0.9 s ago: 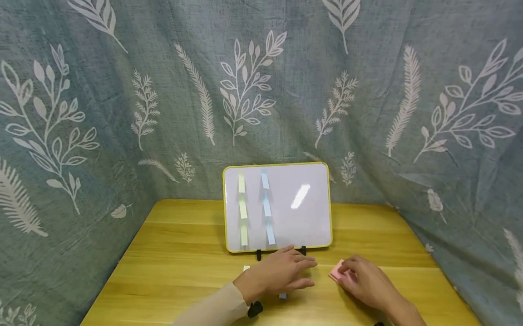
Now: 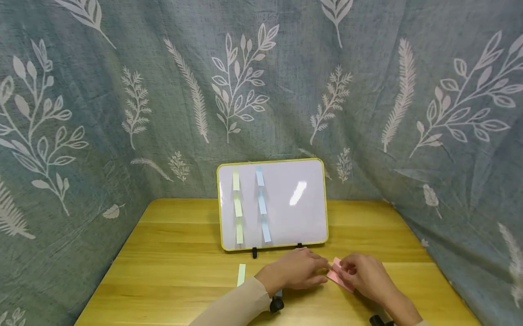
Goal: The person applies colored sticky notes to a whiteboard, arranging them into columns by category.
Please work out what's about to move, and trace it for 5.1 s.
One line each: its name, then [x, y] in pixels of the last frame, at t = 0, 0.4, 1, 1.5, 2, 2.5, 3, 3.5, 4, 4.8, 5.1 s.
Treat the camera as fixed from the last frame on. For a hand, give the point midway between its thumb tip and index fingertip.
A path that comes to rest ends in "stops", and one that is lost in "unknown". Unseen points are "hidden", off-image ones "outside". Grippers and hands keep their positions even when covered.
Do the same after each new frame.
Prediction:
pink sticky note pad: [340, 276] [342, 277] [340, 279] [324, 281] [314, 285] [316, 284] stops
pink square sticky note: hidden hidden hidden hidden [312, 276] [313, 272] [314, 267] [316, 265] [319, 262] [327, 254] [340, 231]
left hand: [332, 269] [333, 274] [337, 270] [325, 274] [315, 275] [312, 274] stops
right hand: [341, 267] [344, 261] [340, 264] [324, 267] [314, 272] [314, 267] [316, 259] [317, 255] [320, 251] [331, 241] [346, 222]

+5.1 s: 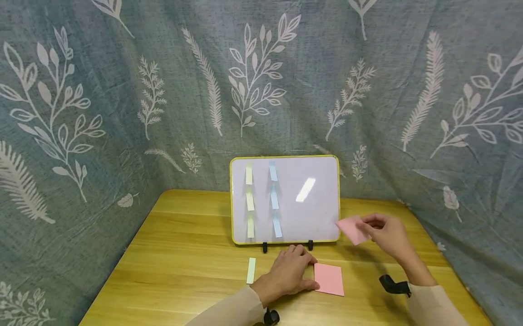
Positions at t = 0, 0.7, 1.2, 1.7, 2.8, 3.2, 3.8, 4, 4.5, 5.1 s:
pink square sticky note: [353, 230] [349, 216] [342, 205] [330, 194] [312, 173] [305, 169] [300, 167] [299, 168] stops
left hand: [322, 270] [322, 271] [323, 271] [323, 267] [291, 170] [285, 157] [295, 158] stops
right hand: [359, 222] [359, 213] [350, 205] [342, 199] [318, 181] [310, 177] [304, 174] [303, 174] [303, 177] [301, 179]

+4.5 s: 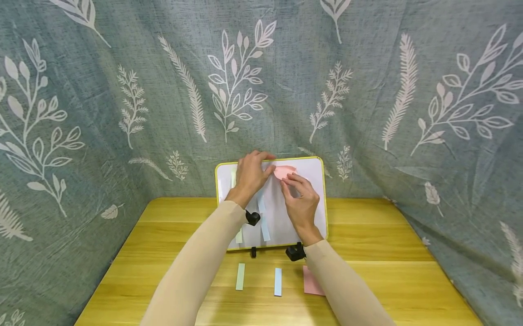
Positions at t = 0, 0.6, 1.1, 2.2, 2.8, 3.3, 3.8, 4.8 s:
left hand: [281, 162] [281, 162] [281, 162] [281, 162] [281, 162] [281, 162] [281, 162] [270, 167]
right hand: [288, 179] [286, 182] [282, 182] [280, 183] [283, 182] [290, 181] [297, 182] [312, 197]

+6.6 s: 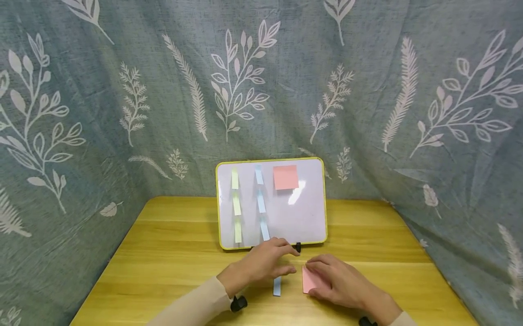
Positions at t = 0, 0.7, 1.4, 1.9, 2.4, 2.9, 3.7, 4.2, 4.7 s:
pink square sticky note: hidden hidden hidden [311, 275] [311, 275] [313, 274] [316, 268] [317, 265] [319, 259]
left hand: [302, 258] [309, 275] [308, 280] [308, 279] [308, 278] [310, 279] [312, 273] stops
right hand: [311, 273] [312, 277] [316, 278] [317, 278] [317, 278] [316, 271] [321, 258] [322, 251] [326, 245]

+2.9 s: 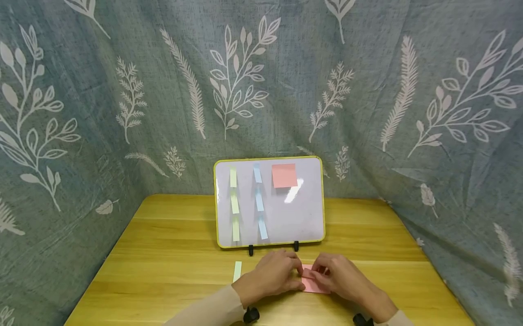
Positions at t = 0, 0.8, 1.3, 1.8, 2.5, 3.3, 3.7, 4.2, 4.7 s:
pink square sticky note: [311, 273] [313, 267] [314, 263] [317, 257] [326, 245] [319, 221] [310, 214] [300, 207] [289, 201]
left hand: [308, 277] [310, 272] [308, 271] [308, 271] [309, 272] [310, 270] [307, 259] [296, 236] [286, 218]
right hand: [314, 270] [319, 256] [320, 250] [323, 244] [333, 233] [331, 219] [322, 218] [310, 215] [297, 208]

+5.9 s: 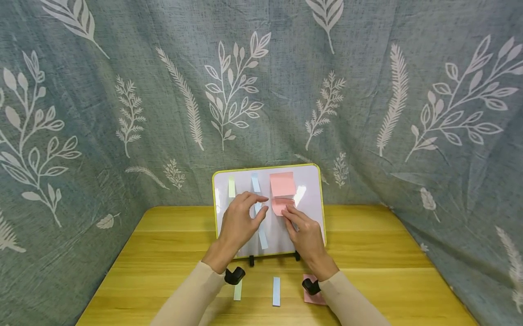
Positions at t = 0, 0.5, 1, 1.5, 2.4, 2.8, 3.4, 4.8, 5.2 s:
left hand: [273, 202] [275, 184] stops
right hand: [289, 212] [288, 214] [288, 215] [286, 215] [277, 216] [276, 216] [276, 216] [301, 211] [311, 213]

